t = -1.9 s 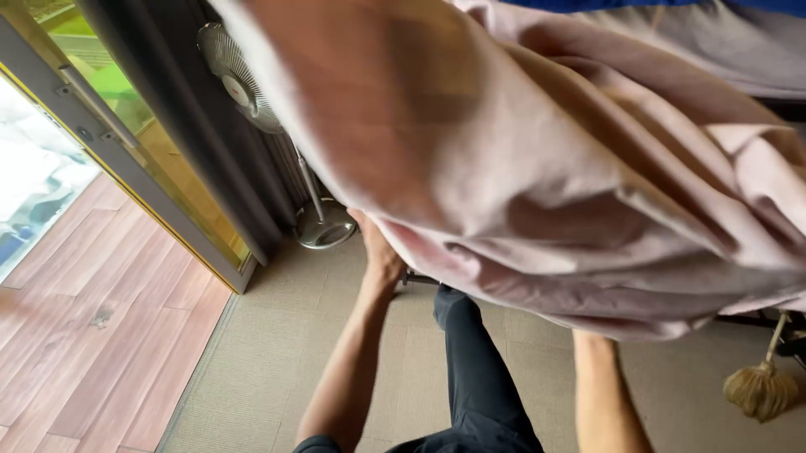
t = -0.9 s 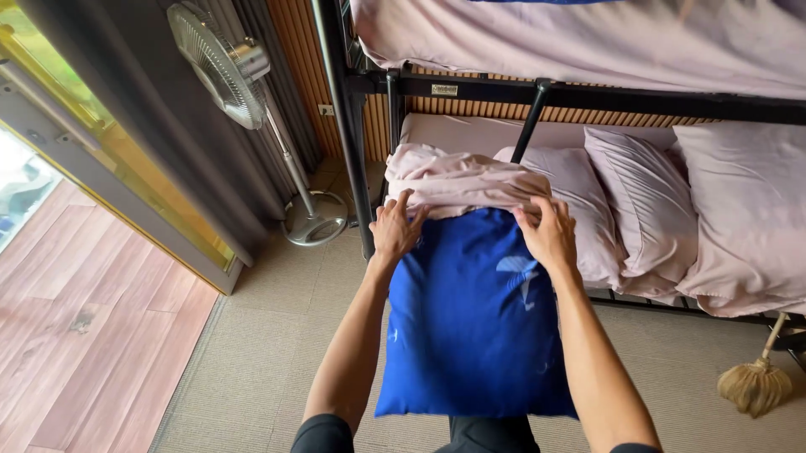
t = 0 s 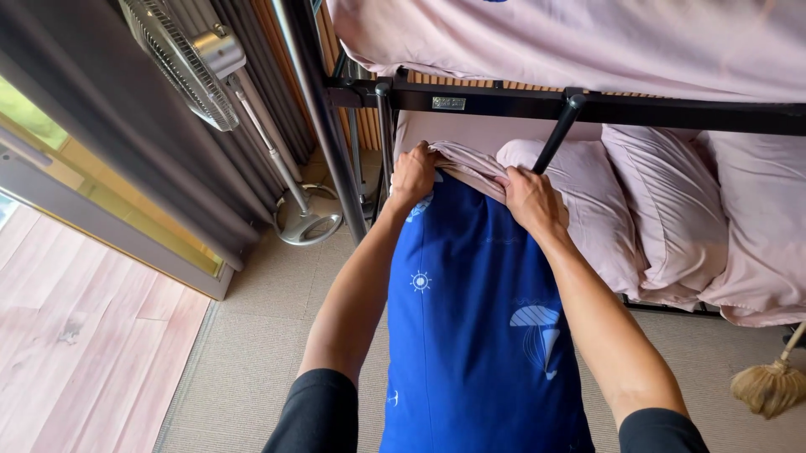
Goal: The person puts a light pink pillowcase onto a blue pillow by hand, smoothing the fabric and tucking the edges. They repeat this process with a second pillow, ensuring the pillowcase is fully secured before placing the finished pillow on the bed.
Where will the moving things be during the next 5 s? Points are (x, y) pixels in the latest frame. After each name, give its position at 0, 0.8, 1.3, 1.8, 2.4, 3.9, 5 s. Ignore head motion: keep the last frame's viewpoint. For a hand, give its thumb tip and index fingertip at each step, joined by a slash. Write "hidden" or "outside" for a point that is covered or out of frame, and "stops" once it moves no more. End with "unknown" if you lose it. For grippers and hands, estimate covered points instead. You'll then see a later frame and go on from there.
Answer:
blue pillow with sailboat print: (479, 315) (470, 360) (485, 366) (469, 376) (474, 413) outside outside
light pink pillowcase: (469, 166) (508, 238) (545, 171) (463, 183) (489, 247) outside outside
left hand: (432, 152)/(429, 153) (450, 208)/(457, 205) (464, 215)/(473, 213) (423, 168)/(417, 170) (485, 284)/(476, 221) outside outside
right hand: (505, 174)/(508, 171) (538, 290)/(564, 240) (619, 157)/(604, 139) (467, 300)/(463, 251) (513, 316)/(505, 310) outside outside

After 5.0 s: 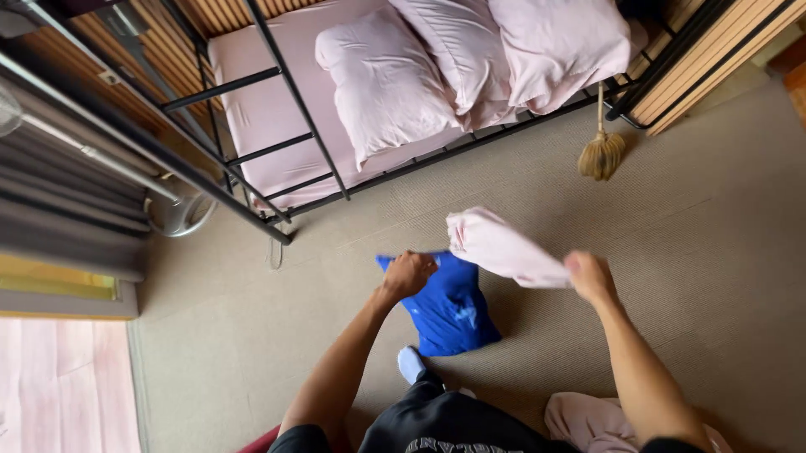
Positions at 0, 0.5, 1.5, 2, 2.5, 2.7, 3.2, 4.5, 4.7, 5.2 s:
blue pillow with sailboat print: (447, 306) (447, 306) (433, 234) (455, 222) (537, 135) (663, 5) outside outside hidden hidden
light pink pillowcase: (504, 249) (571, 373) (573, 366) stops
left hand: (435, 266)/(433, 266) (432, 279)/(432, 277) (432, 272)/(421, 255) (448, 277)/(429, 254) (488, 197)/(476, 167) (532, 133)/(515, 82) (503, 112)/(454, 52) outside outside (463, 134)/(440, 107)
right hand: (572, 263)/(567, 263) (552, 347)/(558, 345) (450, 264)/(453, 248) (479, 252)/(480, 231) (559, 174)/(565, 148) (666, 101)/(710, 51) (608, 105)/(643, 6) outside outside (502, 120)/(508, 92)

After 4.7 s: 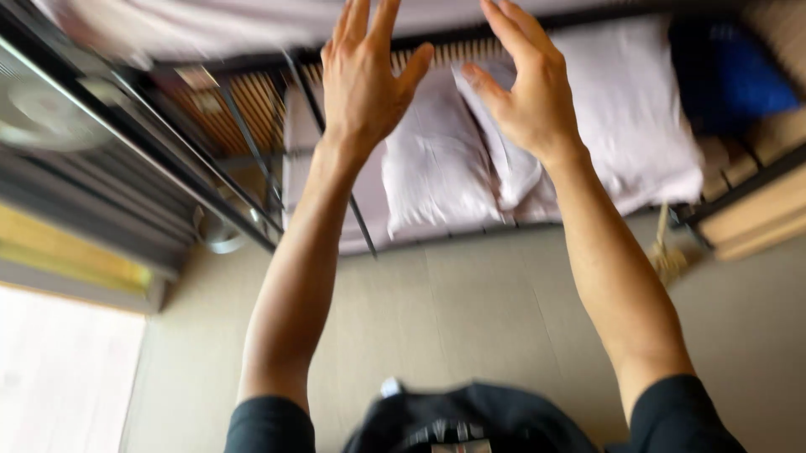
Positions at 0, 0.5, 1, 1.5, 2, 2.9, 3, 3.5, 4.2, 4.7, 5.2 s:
blue pillow in light pink pillowcase: (623, 113) (623, 113) (623, 113) (623, 113) (615, 154) (476, 280) (439, 301) (333, 352) (139, 408) (76, 402) (248, 270)
left hand: (426, 52)/outside (477, 244)/(462, 214) (525, 227)/(513, 201) (556, 202)/(541, 176) (543, 195)/(527, 173) (436, 301)/(432, 271) (399, 311)/(402, 289) (292, 339)/(300, 325) (163, 436)/(152, 361) (88, 406)/outside (224, 229)/(205, 206)
right hand: (462, 67)/outside (516, 241)/(529, 215) (562, 223)/(573, 204) (603, 184)/(629, 154) (618, 173)/(619, 173) (507, 234)/(506, 225) (475, 249)/(477, 239) (377, 283)/(379, 279) (347, 319)/(336, 283) (304, 301)/(306, 261) (331, 222)/(347, 203)

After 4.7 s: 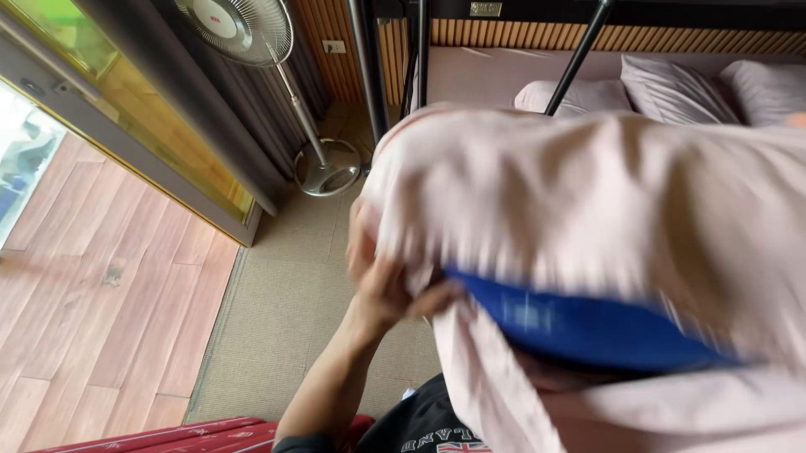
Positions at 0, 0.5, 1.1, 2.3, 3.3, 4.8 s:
blue pillow in light pink pillowcase: (592, 271) (505, 196) (507, 220) (470, 283) (476, 273) (482, 300)
left hand: (465, 289)/(418, 227) (458, 150)/(439, 122) (436, 207)/(432, 197) (448, 241)/(450, 241) (446, 203)/(438, 185) (448, 248)/(430, 226)
right hand: (679, 231)/(640, 191) (578, 166)/(583, 151) (569, 227)/(578, 215) (475, 232)/(483, 228) (460, 257)/(466, 258) (535, 246)/(530, 246)

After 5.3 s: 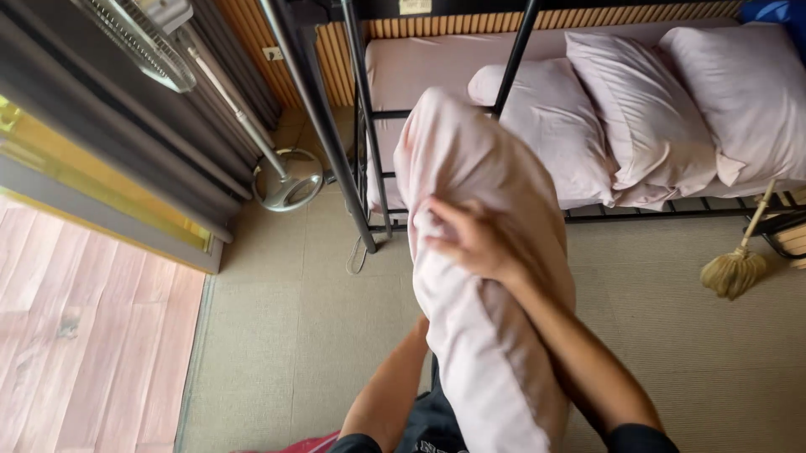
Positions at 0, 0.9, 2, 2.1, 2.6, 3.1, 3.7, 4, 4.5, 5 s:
blue pillow in light pink pillowcase: (485, 264) (457, 295) (485, 301) (484, 293) (462, 254) (468, 239) (448, 258) (439, 247) stops
left hand: (452, 292)/(447, 270) (414, 230)/(412, 223) (457, 246)/(454, 230) (456, 255)/(457, 234) (433, 189)/(426, 183) (441, 224)/(443, 215) (427, 235)/(427, 235) (403, 198)/(389, 169) (397, 248)/(392, 248) (425, 224)/(419, 198)
right hand: (429, 238)/(428, 204) (440, 206)/(442, 186) (525, 200)/(542, 173) (513, 209)/(527, 173) (481, 187)/(482, 185) (468, 188)/(472, 168) (434, 182)/(437, 149) (459, 218)/(467, 217) (469, 199)/(493, 193) (474, 208)/(493, 205)

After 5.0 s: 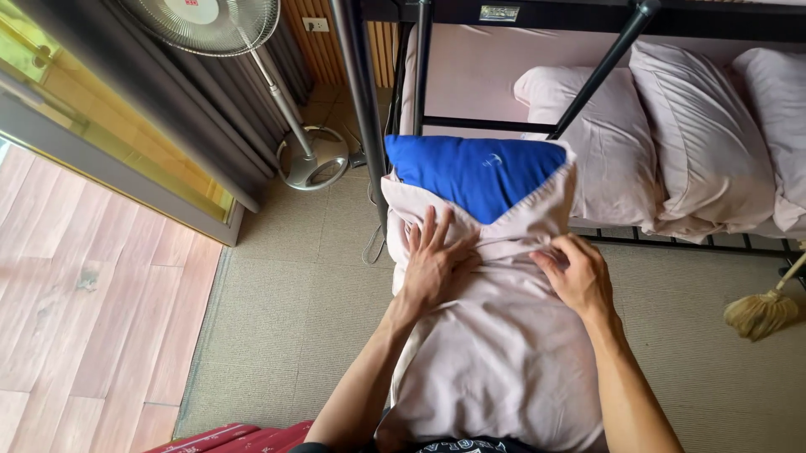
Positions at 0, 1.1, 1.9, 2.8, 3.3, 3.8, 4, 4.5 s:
blue pillow in light pink pillowcase: (489, 292) (474, 312) (478, 299) (471, 320) (469, 317) (471, 302) (474, 317) (475, 322)
left hand: (475, 265)/(472, 235) (532, 256)/(522, 255) (416, 310)/(415, 298) (462, 405)/(465, 397) (458, 394)/(457, 390) (479, 375)/(494, 354) (437, 319)/(427, 292) (379, 308)/(374, 293)
right hand: (532, 255)/(549, 252) (557, 201)/(559, 182) (490, 294)/(485, 281) (483, 350)/(493, 322) (500, 325)/(512, 298) (524, 288)/(531, 261) (538, 299)/(539, 297) (467, 328)/(462, 329)

